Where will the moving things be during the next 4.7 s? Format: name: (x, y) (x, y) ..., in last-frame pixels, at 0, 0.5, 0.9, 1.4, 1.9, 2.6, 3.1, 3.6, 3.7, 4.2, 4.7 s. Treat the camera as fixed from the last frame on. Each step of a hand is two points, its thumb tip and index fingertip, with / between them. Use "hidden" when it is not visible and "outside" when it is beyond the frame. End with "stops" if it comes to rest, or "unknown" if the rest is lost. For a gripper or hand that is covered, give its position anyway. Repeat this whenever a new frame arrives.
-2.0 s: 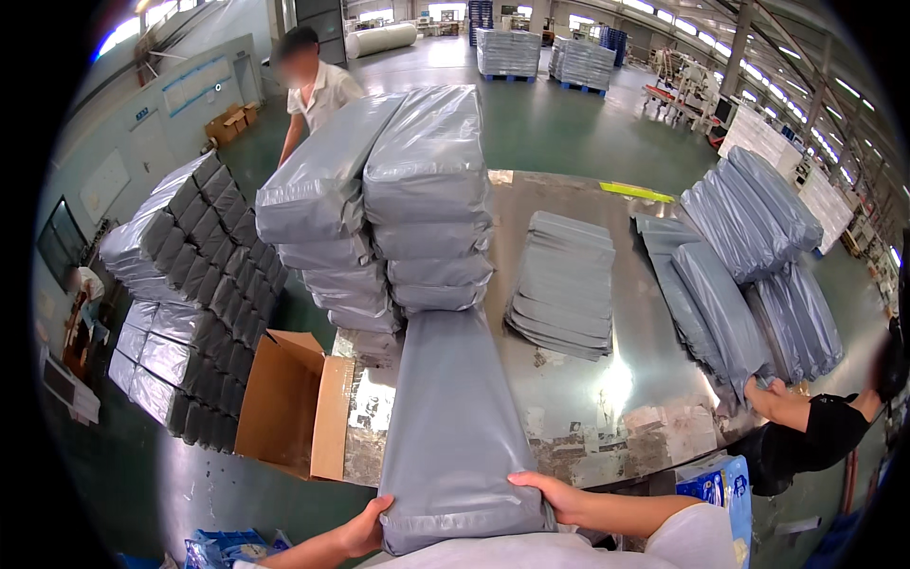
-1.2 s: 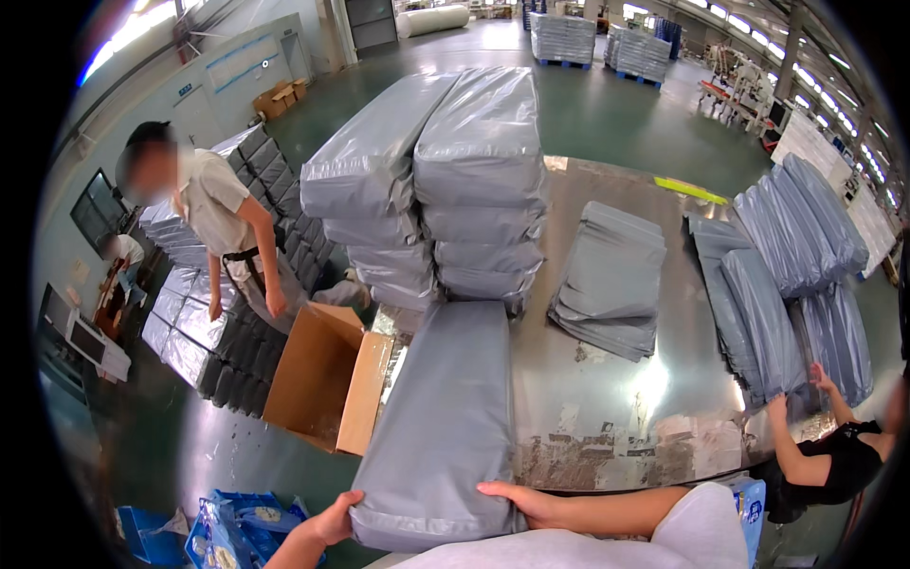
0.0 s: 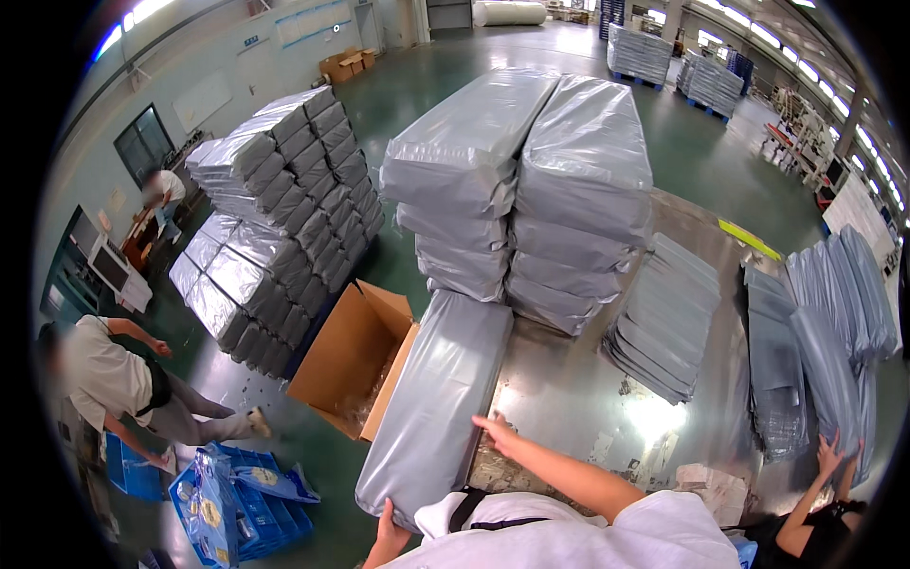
filled gray mailer package: (438, 405) (436, 410) (439, 396) (451, 361) (456, 341) (449, 337) (441, 328) stops
blue tissue pack: outside outside outside outside outside outside outside outside outside (726, 557) (699, 412)
left hand: (387, 501)/(405, 496) (380, 501)/(397, 502) (371, 498)/(399, 504) (379, 459)/(403, 469) (391, 407)/(407, 416) (421, 435)/(432, 437) (523, 448)/(524, 444) (516, 465)/(514, 460) (518, 467)/(515, 462) (528, 479)/(521, 476) (552, 463)/(549, 458)
right hand: (475, 417)/(488, 412) (480, 312)/(510, 305) (503, 282)/(494, 288) (489, 265)/(499, 263) (500, 245)/(518, 240) (594, 477)/(600, 471) (605, 498)/(612, 493) (744, 553)/(753, 556) (737, 548)/(740, 552) (684, 505)/(690, 507) (730, 318)/(729, 318)

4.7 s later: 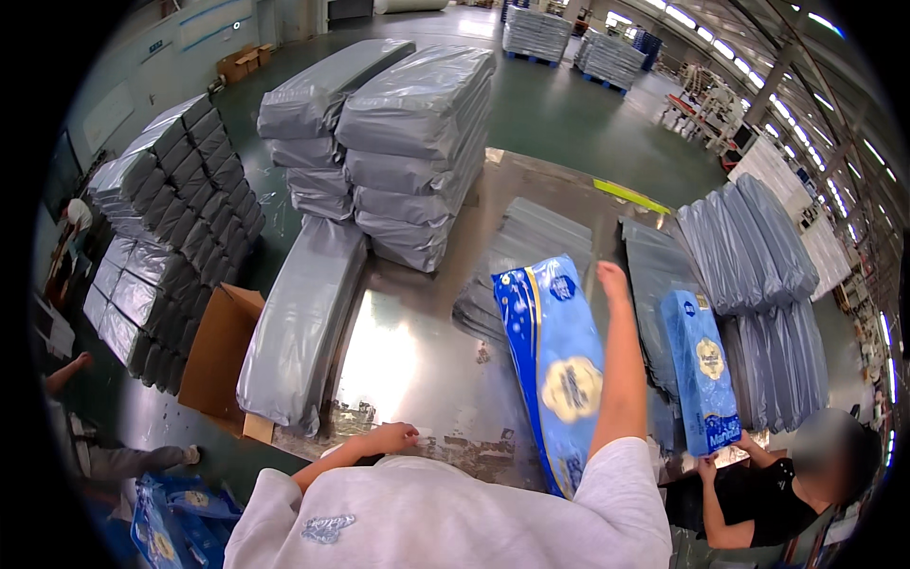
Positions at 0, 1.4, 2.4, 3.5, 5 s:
blue tissue pack: (557, 373) (481, 383) (481, 383) hidden hidden
gray plastic mailer bag: (512, 263) (531, 260) (527, 273) (495, 362) (497, 364)
left hand: (415, 441)/(414, 437) (474, 279)/(480, 267) (463, 310)/(461, 312) (412, 455)/(402, 455) (285, 448)/(287, 440)
right hand: (592, 271)/(592, 272) (554, 310)/(557, 305) (542, 351)/(543, 355) (487, 489)/(488, 494) (507, 499)/(509, 488)

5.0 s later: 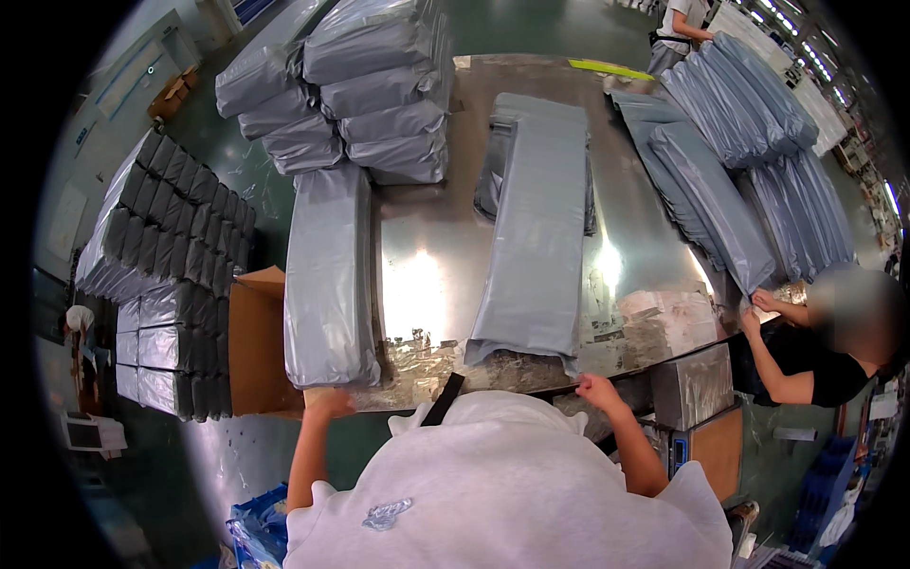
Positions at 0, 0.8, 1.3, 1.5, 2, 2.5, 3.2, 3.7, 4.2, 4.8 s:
gray plastic mailer bag: (535, 249) (533, 240) (533, 238) (535, 227) (529, 223) (509, 229) (301, 296) (309, 270) stops
blue tissue pack: hidden (761, 529) (761, 529) (761, 529) (761, 529) (761, 529) (761, 529) (761, 529) (761, 529) (757, 403)
left hand: (351, 408)/(351, 399) (462, 347)/(486, 335) (446, 334)/(459, 326) (452, 306)/(459, 299) (477, 269)/(483, 273) (460, 244)/(469, 257) (241, 388)/(259, 380) (259, 346)/(268, 342) (298, 326)/(302, 319) (435, 308)/(439, 297)
right hand: (583, 386)/(582, 374) (569, 362)/(555, 345) (581, 353)/(570, 337) (585, 317)/(583, 318) (568, 287)/(564, 289) (555, 268)/(539, 277) (325, 373)/(351, 331) (342, 349)/(362, 332) (660, 339)/(675, 326) (684, 375)/(687, 371)

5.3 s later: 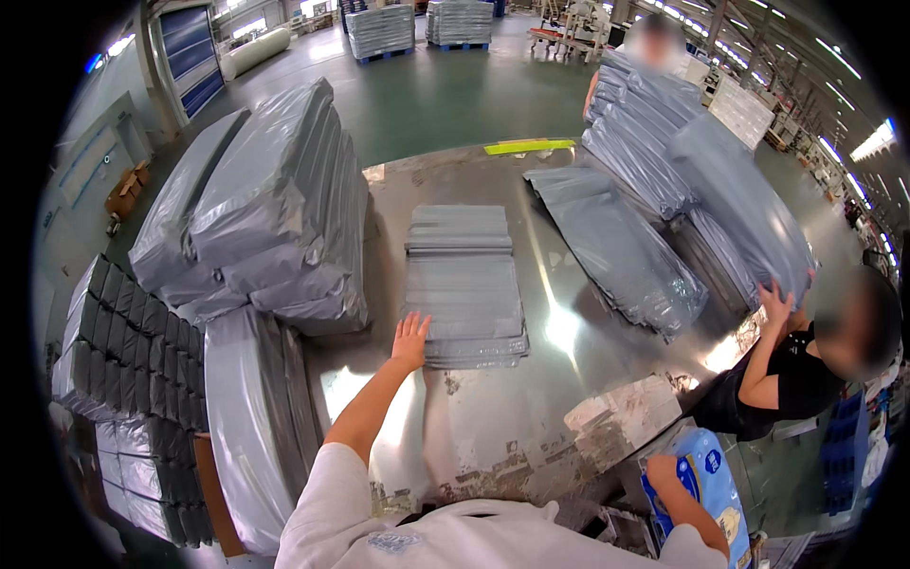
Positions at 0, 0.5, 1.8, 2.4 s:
blue tissue pack: (704, 498) (629, 447) (494, 392) (462, 417)
left hand: (421, 351)/(428, 316) (439, 365)/(448, 348) (467, 514)/(463, 511) (395, 420)/(397, 419)
right hand: (652, 466)/(652, 468) (581, 440)/(576, 440) (538, 482)/(540, 484) (519, 399)/(524, 403)

